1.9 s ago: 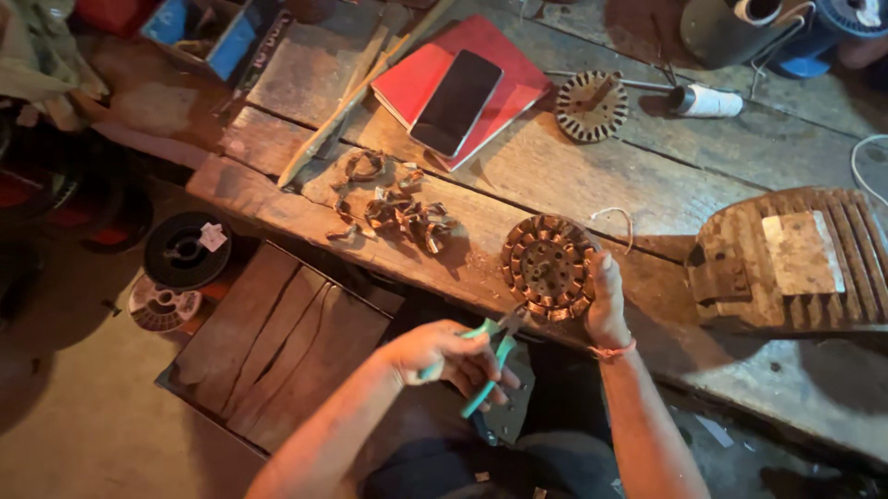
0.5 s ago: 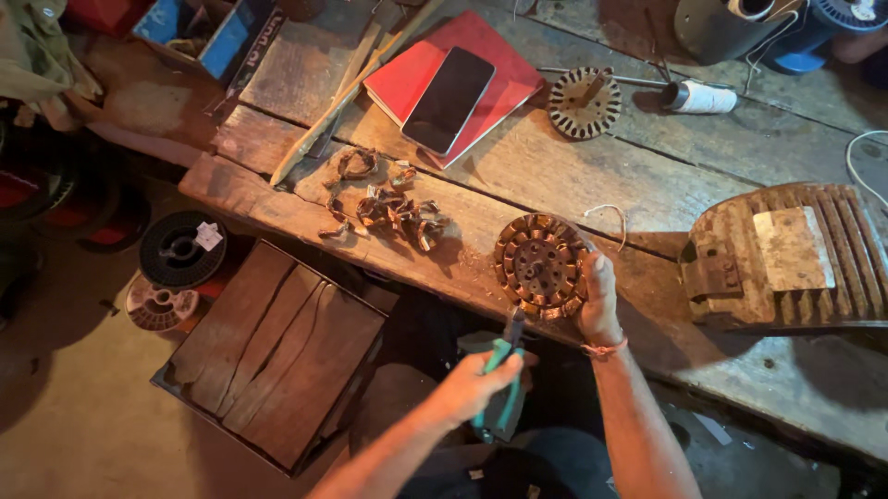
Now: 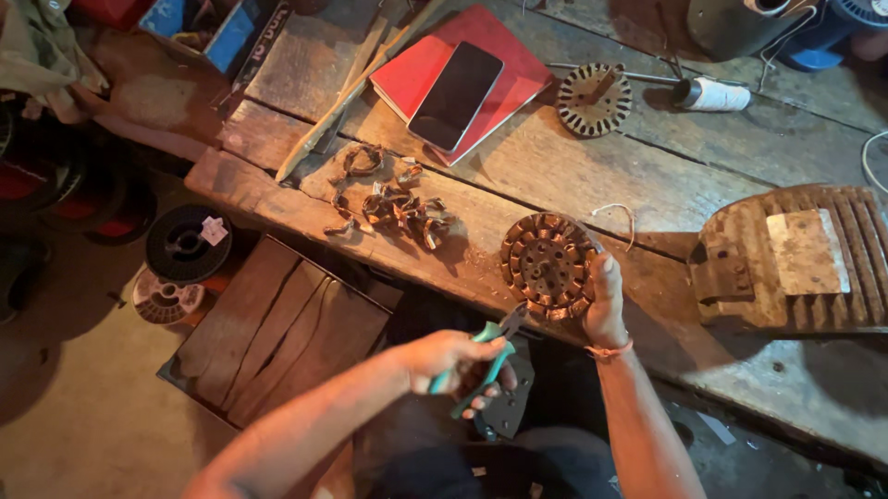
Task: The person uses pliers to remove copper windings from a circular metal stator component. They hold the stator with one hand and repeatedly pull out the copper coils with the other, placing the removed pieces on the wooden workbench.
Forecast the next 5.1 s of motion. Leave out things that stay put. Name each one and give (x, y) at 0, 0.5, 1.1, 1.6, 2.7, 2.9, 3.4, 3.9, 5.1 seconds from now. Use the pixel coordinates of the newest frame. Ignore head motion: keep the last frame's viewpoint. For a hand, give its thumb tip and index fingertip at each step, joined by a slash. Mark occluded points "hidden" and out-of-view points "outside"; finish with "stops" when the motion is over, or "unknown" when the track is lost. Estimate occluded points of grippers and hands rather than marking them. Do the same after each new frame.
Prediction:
teal-handled pliers: (491, 349) (508, 354) (488, 339) (509, 352) (511, 349) (492, 349) (476, 335) (491, 339) (495, 342)
left hand: (501, 341)/(505, 385) (530, 357)/(527, 379) (499, 339)/(498, 376) (528, 360)/(529, 376) (533, 355)/(529, 358) (515, 355)/(509, 367) (503, 339)/(478, 358) (518, 351)/(501, 364) (511, 346)/(504, 362)

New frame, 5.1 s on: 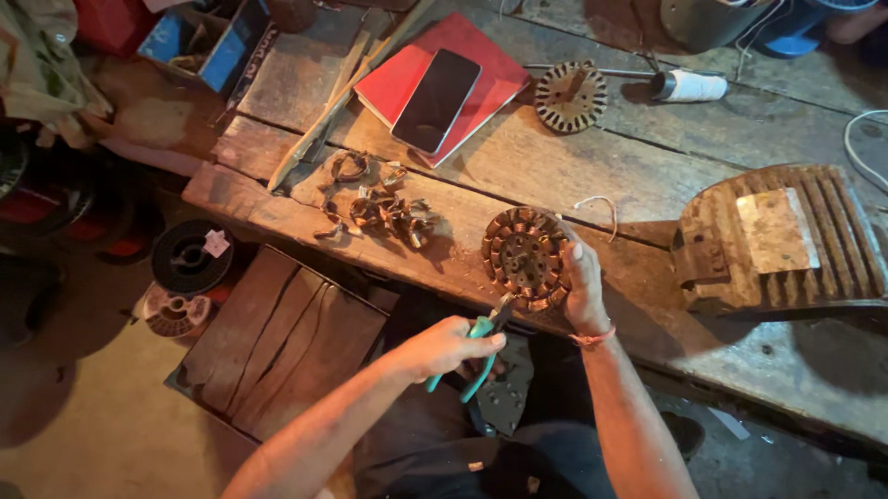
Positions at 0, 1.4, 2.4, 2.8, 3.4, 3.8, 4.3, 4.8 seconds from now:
teal-handled pliers: (483, 337) (452, 320) (497, 366) (492, 354) (486, 353) (485, 351) (482, 345) (488, 351)
left hand: (498, 340)/(493, 356) (472, 314)/(467, 297) (491, 377)/(513, 387) (485, 359)/(508, 379) (478, 357)/(498, 377) (477, 351)/(495, 373) (467, 336)/(482, 371) (488, 353)/(497, 366)
right hand: (576, 246)/(542, 221) (581, 260)/(557, 218) (574, 231)/(555, 234) (579, 243)/(569, 221) (580, 252)/(554, 223) (582, 251)/(565, 228) (583, 258)/(554, 226) (583, 260)/(552, 227)

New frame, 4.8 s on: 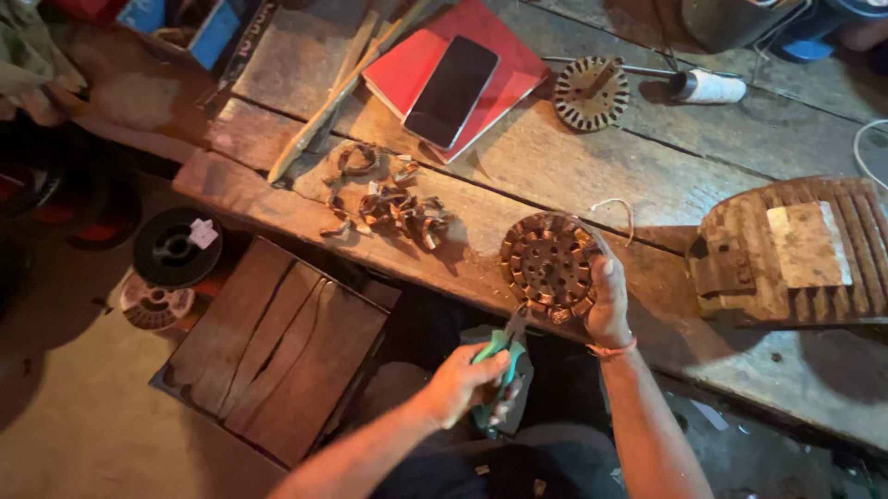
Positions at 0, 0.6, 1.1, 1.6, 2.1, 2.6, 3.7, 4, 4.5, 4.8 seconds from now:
left hand: (503, 355)/(510, 368) (517, 364)/(511, 392) (525, 366)/(531, 377) (503, 357)/(500, 378) (512, 357)/(504, 385) (530, 356)/(527, 375) (524, 354)/(513, 371) (532, 355)/(527, 363) (507, 348)/(514, 364) (508, 342)/(507, 362)
right hand: (609, 264)/(573, 228) (605, 260)/(569, 226) (606, 259)/(566, 225) (599, 257)/(566, 224) stops

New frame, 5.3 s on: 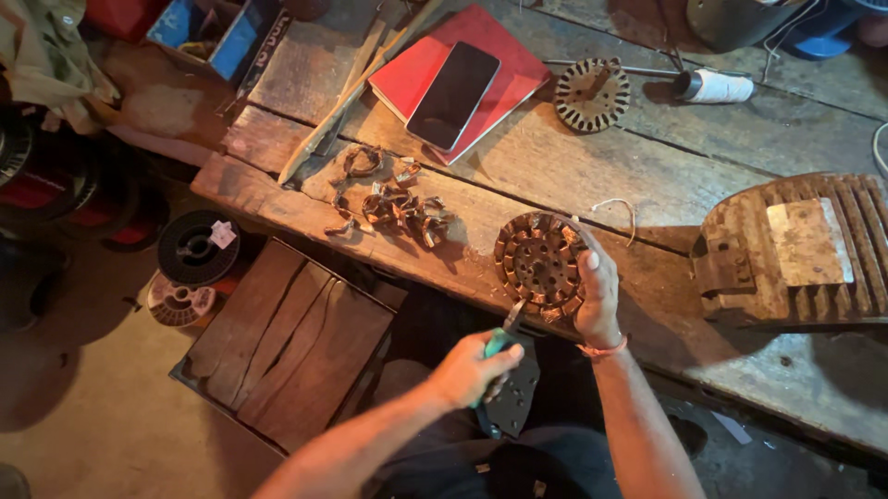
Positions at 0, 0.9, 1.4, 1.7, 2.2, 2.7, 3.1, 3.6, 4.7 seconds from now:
teal-handled pliers: (497, 345) (437, 351) (476, 368) (489, 362) (488, 359) (481, 347) (489, 354) (481, 352) (496, 356)
left hand: (518, 352)/(511, 366) (465, 374)/(458, 333) (486, 388)/(488, 392) (485, 377)/(503, 384) (482, 370)/(501, 379) (467, 345)/(489, 374) (476, 359)/(498, 380) (471, 357)/(491, 381) (490, 360)/(499, 384)
right hand: (592, 254)/(561, 222) (598, 256)/(572, 224) (585, 242)/(567, 256) (579, 262)/(572, 234) (599, 258)/(565, 233) (603, 260)/(568, 233) (602, 263)/(566, 232) stops

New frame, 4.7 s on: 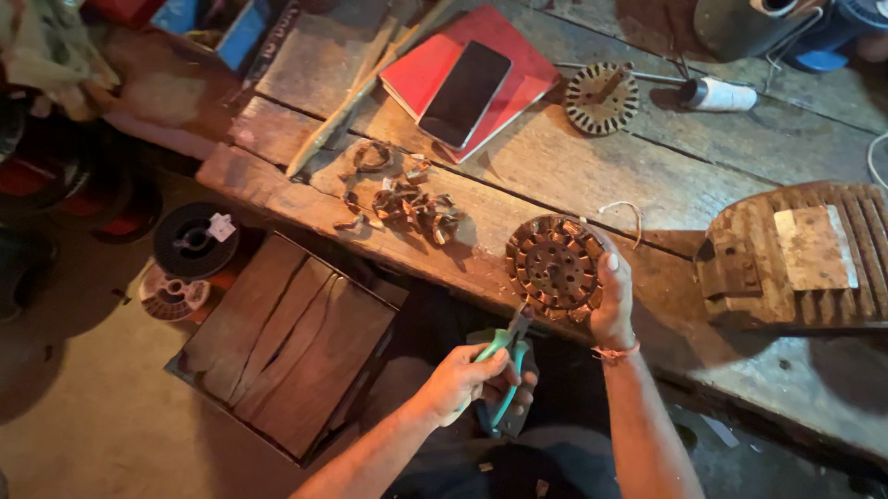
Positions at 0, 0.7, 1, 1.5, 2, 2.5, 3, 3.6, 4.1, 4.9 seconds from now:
teal-handled pliers: (506, 351) (504, 346) (506, 341) (504, 342) (507, 346) (484, 335) (509, 341) (486, 332) (502, 346) (495, 337)
left hand: (501, 354)/(509, 378) (510, 354)/(514, 370) (512, 349)/(509, 368) (516, 349)/(514, 366) (513, 352)/(512, 355) (494, 351)/(497, 371) (523, 361)/(525, 358) (501, 353)/(493, 359) (518, 354)/(511, 353) (504, 348)/(502, 342)
right hand: (611, 256)/(577, 224) (601, 240)/(572, 225) (600, 236)/(577, 249) (595, 228)/(575, 244) (593, 227)/(579, 248) (606, 247)/(584, 221) (605, 246)/(583, 227) (607, 244)/(575, 218) (601, 245)/(570, 227) (601, 252)/(580, 224)

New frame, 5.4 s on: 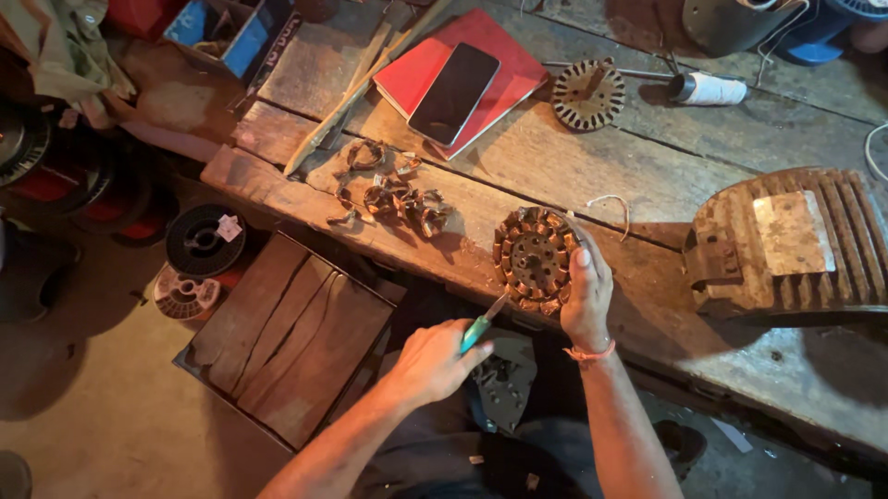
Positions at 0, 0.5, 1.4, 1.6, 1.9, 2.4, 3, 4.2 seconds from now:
left hand: (491, 349)/(474, 339) (495, 348)/(483, 345) (500, 351)/(486, 338) (495, 348)/(475, 343) (501, 349)/(488, 332) (496, 359)/(498, 353) (503, 348)/(498, 345) (498, 336)/(491, 318)

